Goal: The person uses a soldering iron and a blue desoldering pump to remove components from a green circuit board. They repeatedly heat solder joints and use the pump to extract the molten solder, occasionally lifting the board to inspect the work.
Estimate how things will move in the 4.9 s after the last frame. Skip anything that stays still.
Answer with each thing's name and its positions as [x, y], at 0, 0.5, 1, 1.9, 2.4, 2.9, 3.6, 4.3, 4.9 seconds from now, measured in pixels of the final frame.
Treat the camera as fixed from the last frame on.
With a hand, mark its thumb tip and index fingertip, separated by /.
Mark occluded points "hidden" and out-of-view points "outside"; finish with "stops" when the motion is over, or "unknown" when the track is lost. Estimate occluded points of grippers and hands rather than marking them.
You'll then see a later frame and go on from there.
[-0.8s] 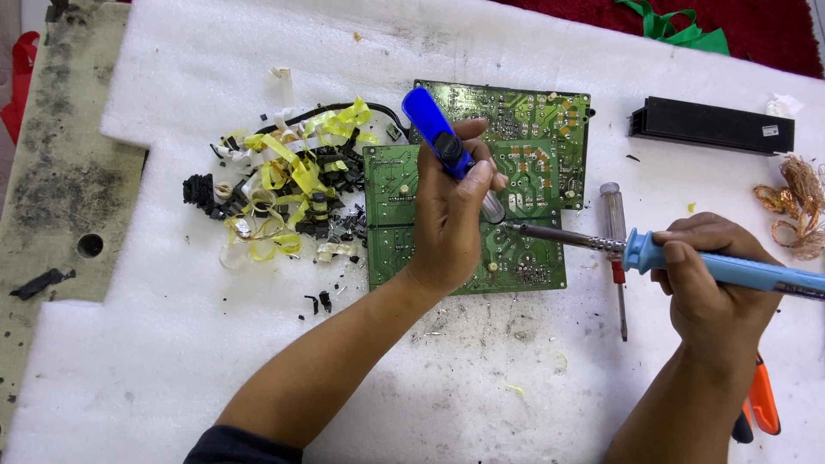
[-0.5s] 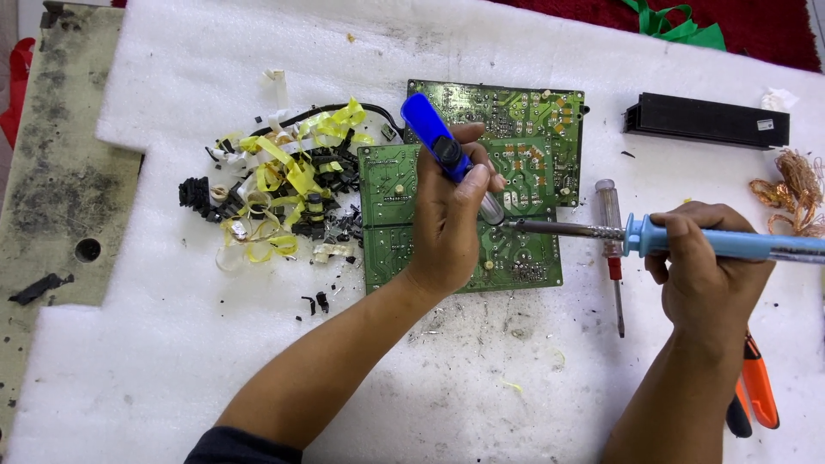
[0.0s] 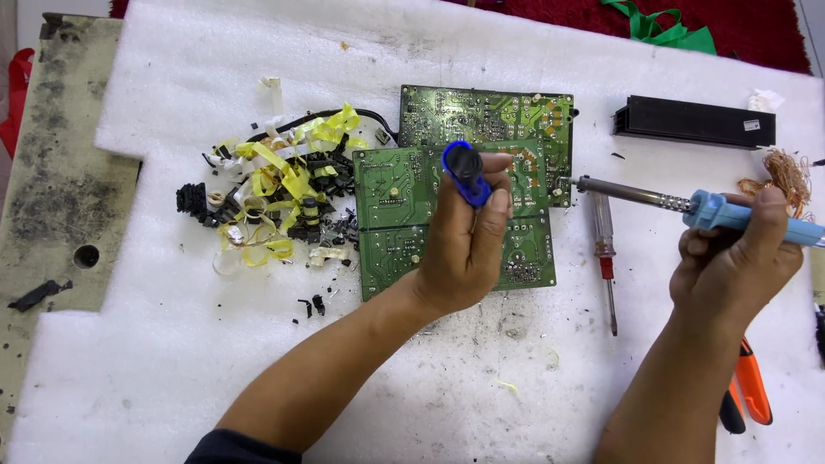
light blue soldering iron: [715, 211] [697, 208] [711, 188] [685, 170] [764, 180] [711, 176] [690, 188] stops
blue desoldering pump: [469, 180] [351, 145] [333, 113] [419, 82] [440, 41] [399, 60] [290, 110] [232, 130] [234, 127]
bright green circuit board: [454, 219] [454, 219] [454, 219] [454, 219] [454, 219] [454, 219] [454, 219] [476, 235] [570, 199]
olive green circuit board with black cable: [486, 137] [486, 137] [486, 137] [491, 137] [509, 125] [505, 104] [486, 24] outside outside
left hand: [501, 200]/[508, 165] [309, 111]/[385, 173] [330, 94]/[349, 63] [453, 96]/[448, 84] [486, 84]/[471, 64] unknown
right hand: [772, 191]/[730, 209] [744, 187]/[705, 201] [754, 185]/[718, 180] [728, 190]/[694, 165] [791, 213]/[776, 178] [750, 203]/[699, 178] [648, 185]/[643, 171] [597, 219]/[603, 218] [683, 230]/[697, 227]

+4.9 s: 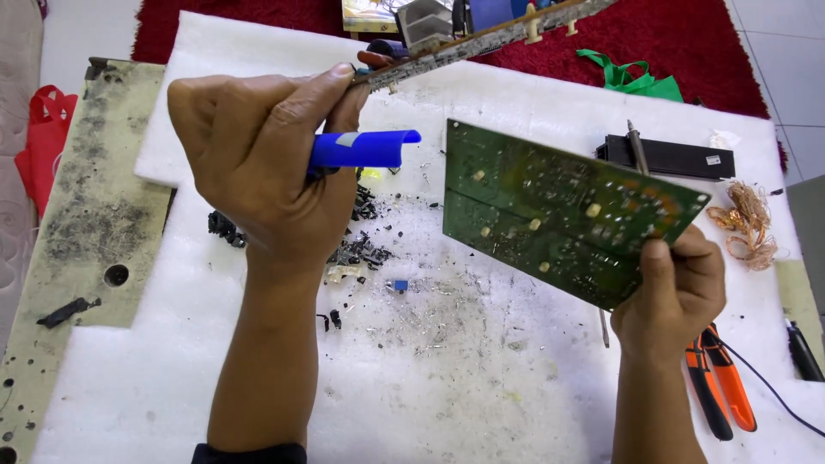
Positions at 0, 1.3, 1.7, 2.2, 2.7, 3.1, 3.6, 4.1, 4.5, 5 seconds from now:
light blue soldering iron: [641, 157] [641, 157] [641, 157] [662, 206] [686, 226] [704, 224] [712, 232] [681, 249] [600, 266] [590, 266]
blue desoldering pump: [309, 153] [427, 181] [422, 191] [402, 145] [386, 127] [421, 142] [465, 150] [398, 189] [372, 232] [384, 231]
bright green circuit board: [559, 215] [471, 162] stops
olive green circuit board with black cable: [483, 43] [490, 240] [478, 249] stops
left hand: [364, 84]/[344, 70] [457, 191]/[453, 176] [459, 204]/[447, 187] [436, 131]/[421, 118] [395, 101]/[407, 92] [430, 121]/[436, 92] [480, 151]/[487, 111] [427, 187]/[428, 156] [389, 223]/[395, 207] [403, 226]/[410, 208]
right hand: [655, 243]/[667, 241] [575, 252]/[552, 267] [680, 255]/[652, 243] [697, 232]/[669, 218] [750, 245]/[702, 241] [748, 244]/[705, 232] [755, 237]/[704, 246] [709, 231]/[679, 232] [640, 238]/[612, 250] [642, 242]/[608, 254]

